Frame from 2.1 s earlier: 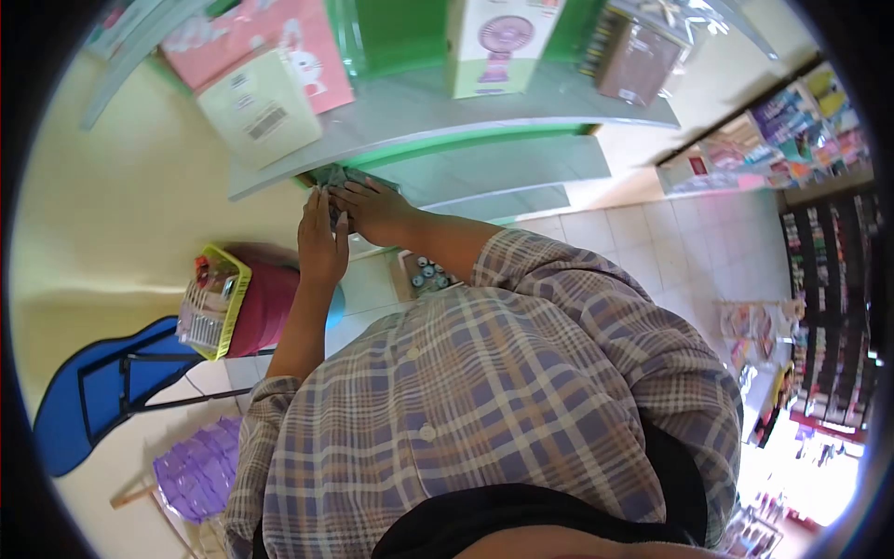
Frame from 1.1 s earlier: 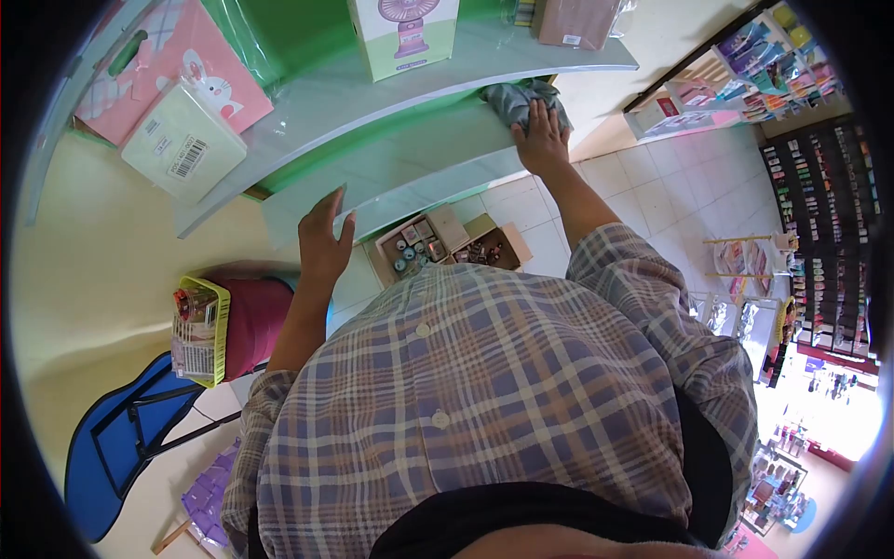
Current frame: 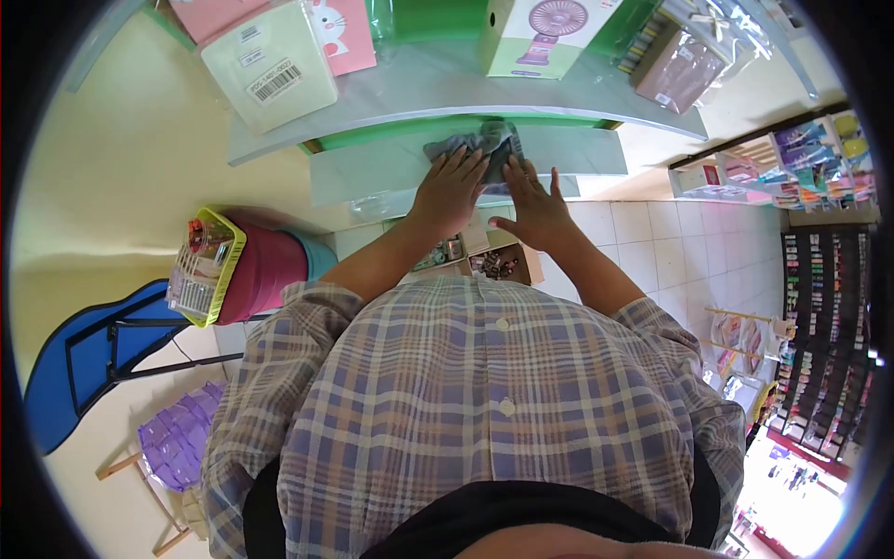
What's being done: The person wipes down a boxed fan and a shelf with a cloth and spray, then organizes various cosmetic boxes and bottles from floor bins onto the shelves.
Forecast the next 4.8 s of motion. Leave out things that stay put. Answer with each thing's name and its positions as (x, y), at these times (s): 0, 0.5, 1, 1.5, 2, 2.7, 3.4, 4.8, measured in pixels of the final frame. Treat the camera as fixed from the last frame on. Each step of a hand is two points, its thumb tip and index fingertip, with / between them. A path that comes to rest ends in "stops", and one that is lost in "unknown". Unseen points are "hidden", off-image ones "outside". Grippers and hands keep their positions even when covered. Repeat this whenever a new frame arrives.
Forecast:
gray cleaning cloth: (479, 150) (352, 167) (420, 148) (476, 151) (479, 137) (520, 134) (411, 144) (467, 135)
left hand: (481, 189)/(485, 160) (354, 195)/(346, 171) (411, 181)/(411, 152) (457, 131)/(454, 132) (467, 175)/(463, 136) (507, 153)/(510, 125) (395, 165)/(392, 138) (449, 143)/(445, 121)
right hand: (491, 223)/(510, 165) (382, 225)/(383, 166) (463, 191)/(455, 165) (556, 160)/(547, 159) (452, 186)/(463, 144) (489, 155)/(519, 125) (441, 169)/(446, 151) (511, 168)/(541, 143)

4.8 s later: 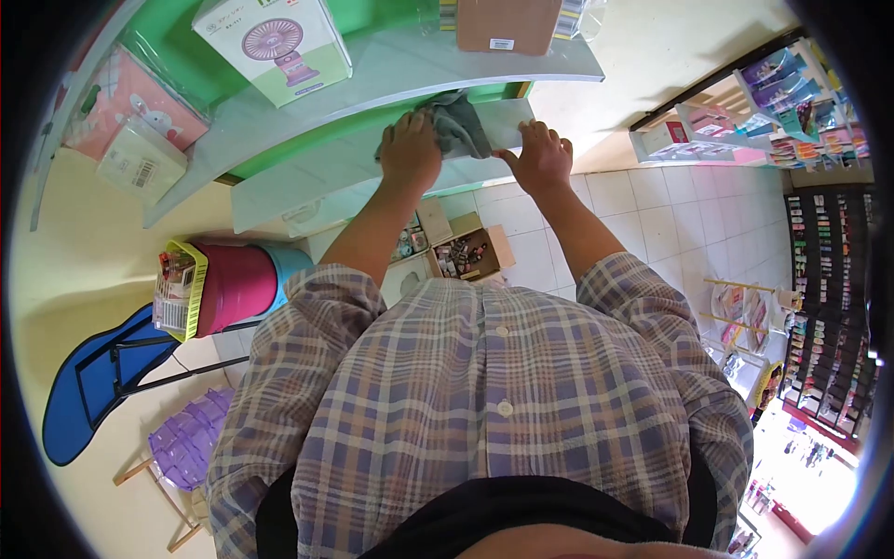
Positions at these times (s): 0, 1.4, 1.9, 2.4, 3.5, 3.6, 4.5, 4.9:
gray cleaning cloth: (450, 126) (408, 136) (382, 142) (388, 141) (458, 128) (474, 121) (417, 141) (305, 182)
left hand: (433, 135)/(427, 113) (398, 145)/(389, 126) (371, 154)/(363, 137) (372, 155)/(366, 143) (446, 139)/(441, 115) (471, 133)/(469, 112) (396, 179)/(403, 152) (284, 221)/(283, 197)
right hand: (499, 155)/(526, 126) (503, 153)/(528, 126) (495, 156)/(522, 127) (488, 156)/(514, 128) (507, 151)/(501, 132) (507, 151)/(501, 131) (516, 152)/(515, 129) (528, 153)/(534, 127)

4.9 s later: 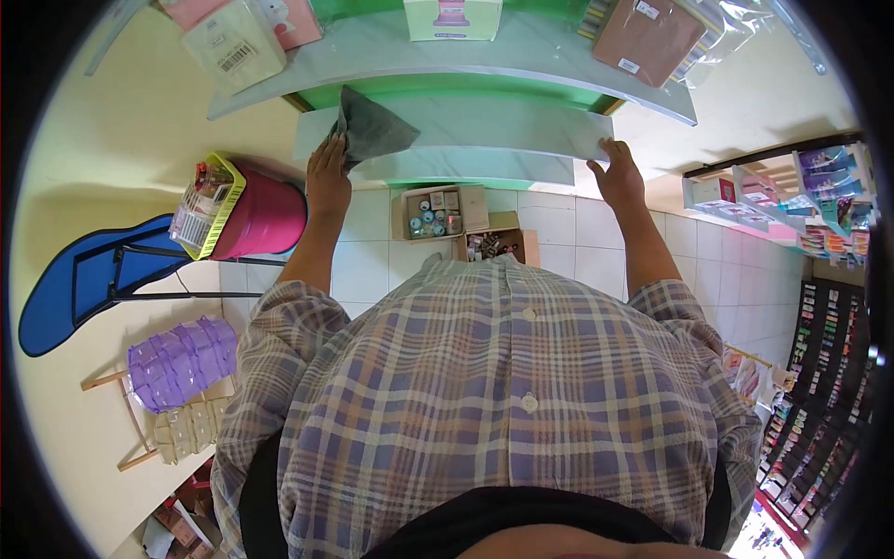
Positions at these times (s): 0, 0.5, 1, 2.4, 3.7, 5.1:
gray cleaning cloth: (369, 129) (493, 130) (391, 132) (397, 116) (400, 120) (462, 125)
left hand: (336, 160)/(343, 137) (459, 150)/(467, 141) (362, 150)/(368, 137) (374, 114)/(372, 98) (380, 125)/(376, 101) (446, 130)/(451, 105)
right hand: (592, 163)/(603, 141) (604, 170)/(622, 146) (622, 165)/(653, 156) (617, 172)/(662, 162) (614, 171)/(660, 162) (607, 172)/(657, 160)

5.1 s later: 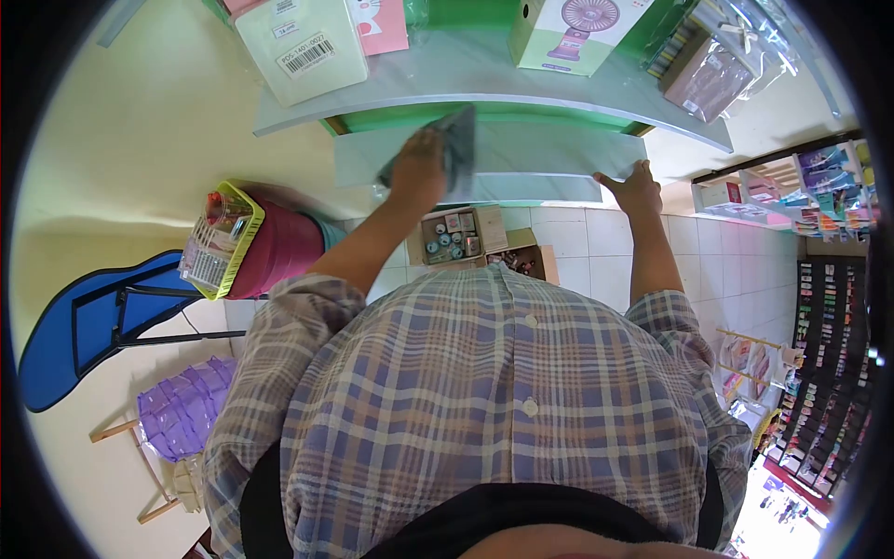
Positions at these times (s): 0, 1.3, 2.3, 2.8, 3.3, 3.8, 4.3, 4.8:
gray cleaning cloth: (450, 151) (453, 154) (452, 138) (549, 145) (546, 151) (598, 158) (615, 177) (541, 222)
left hand: (434, 157)/(437, 132) (428, 164)/(431, 143) (350, 187)/(353, 168) (352, 191)/(352, 167) (358, 196)/(352, 169) (357, 194)/(345, 168) (347, 193)/(341, 168) (452, 202)/(445, 166)
right hand: (595, 181)/(643, 163) (582, 177)/(631, 161) (441, 172)/(443, 128) (535, 167)/(538, 135) (534, 177)/(535, 144) (578, 172)/(588, 149) (622, 184)/(621, 169) (547, 212)/(535, 203)

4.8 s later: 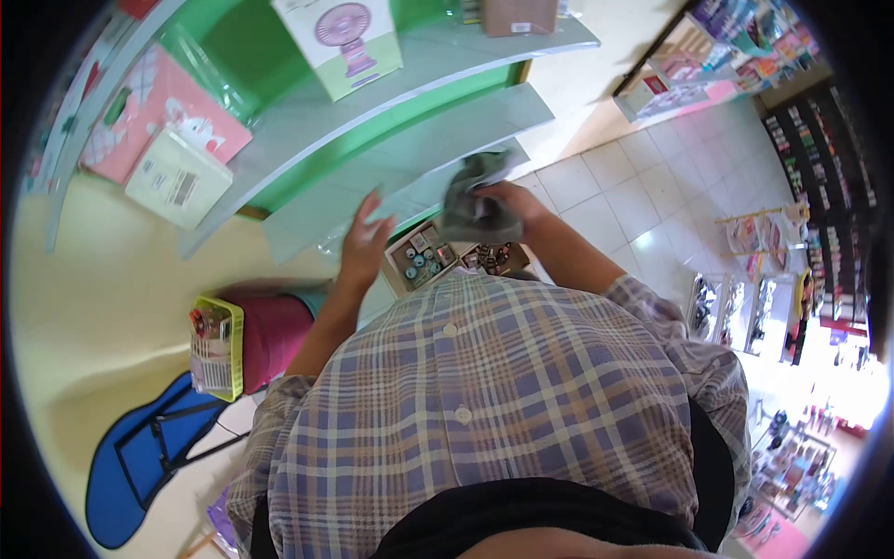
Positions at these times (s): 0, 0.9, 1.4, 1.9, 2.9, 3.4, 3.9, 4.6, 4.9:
gray cleaning cloth: (478, 200) (385, 142) (396, 139) (379, 143) (414, 150) (249, 264) (322, 200) (429, 265) (356, 299)
left hand: (390, 220)/(372, 192) (406, 155)/(394, 136) (400, 158)/(396, 130) (387, 161)/(382, 134) (446, 165)/(434, 148) (237, 269)/(236, 259) (348, 208)/(329, 192) (422, 245)/(431, 247) (354, 285)/(355, 286)
right hand: (477, 188)/(465, 186) (463, 174)/(469, 171) (442, 162)/(434, 158) (434, 163)/(427, 160) (478, 122)/(445, 152) (521, 108)/(486, 138) (528, 115)/(499, 133) (529, 111)/(525, 124) (495, 167)/(496, 168)

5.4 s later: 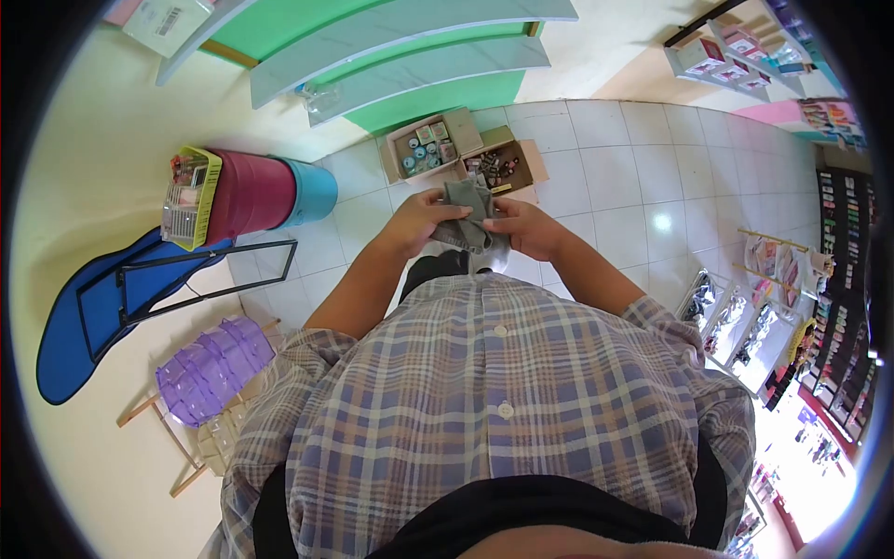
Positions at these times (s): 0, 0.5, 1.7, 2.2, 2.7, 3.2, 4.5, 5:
gray cleaning cloth: (468, 212) (498, 239) (424, 195) (441, 204) (443, 220) hidden hidden (409, 159)
small pale gray cosmetic box: hidden hidden hidden hidden hidden hidden (544, 148) (490, 77)
small white and pink cosmetic box: hidden hidden hidden (554, 178) (554, 178) (554, 178) (568, 164) (543, 84)
left hand: (468, 210)/(472, 200) (482, 249)/(501, 227) (426, 191)/(420, 196) (443, 205)/(438, 211) (438, 212)/(440, 206) (522, 156)/(524, 151) (542, 151)/(543, 135) (507, 71)/(512, 39)
right hand: (486, 221)/(472, 207) (499, 229)/(485, 234) (700, 204)/(693, 204) (641, 210)/(630, 225) (600, 239)/(607, 251) (573, 201)/(578, 202) (566, 157)/(569, 152) (534, 94)/(542, 65)

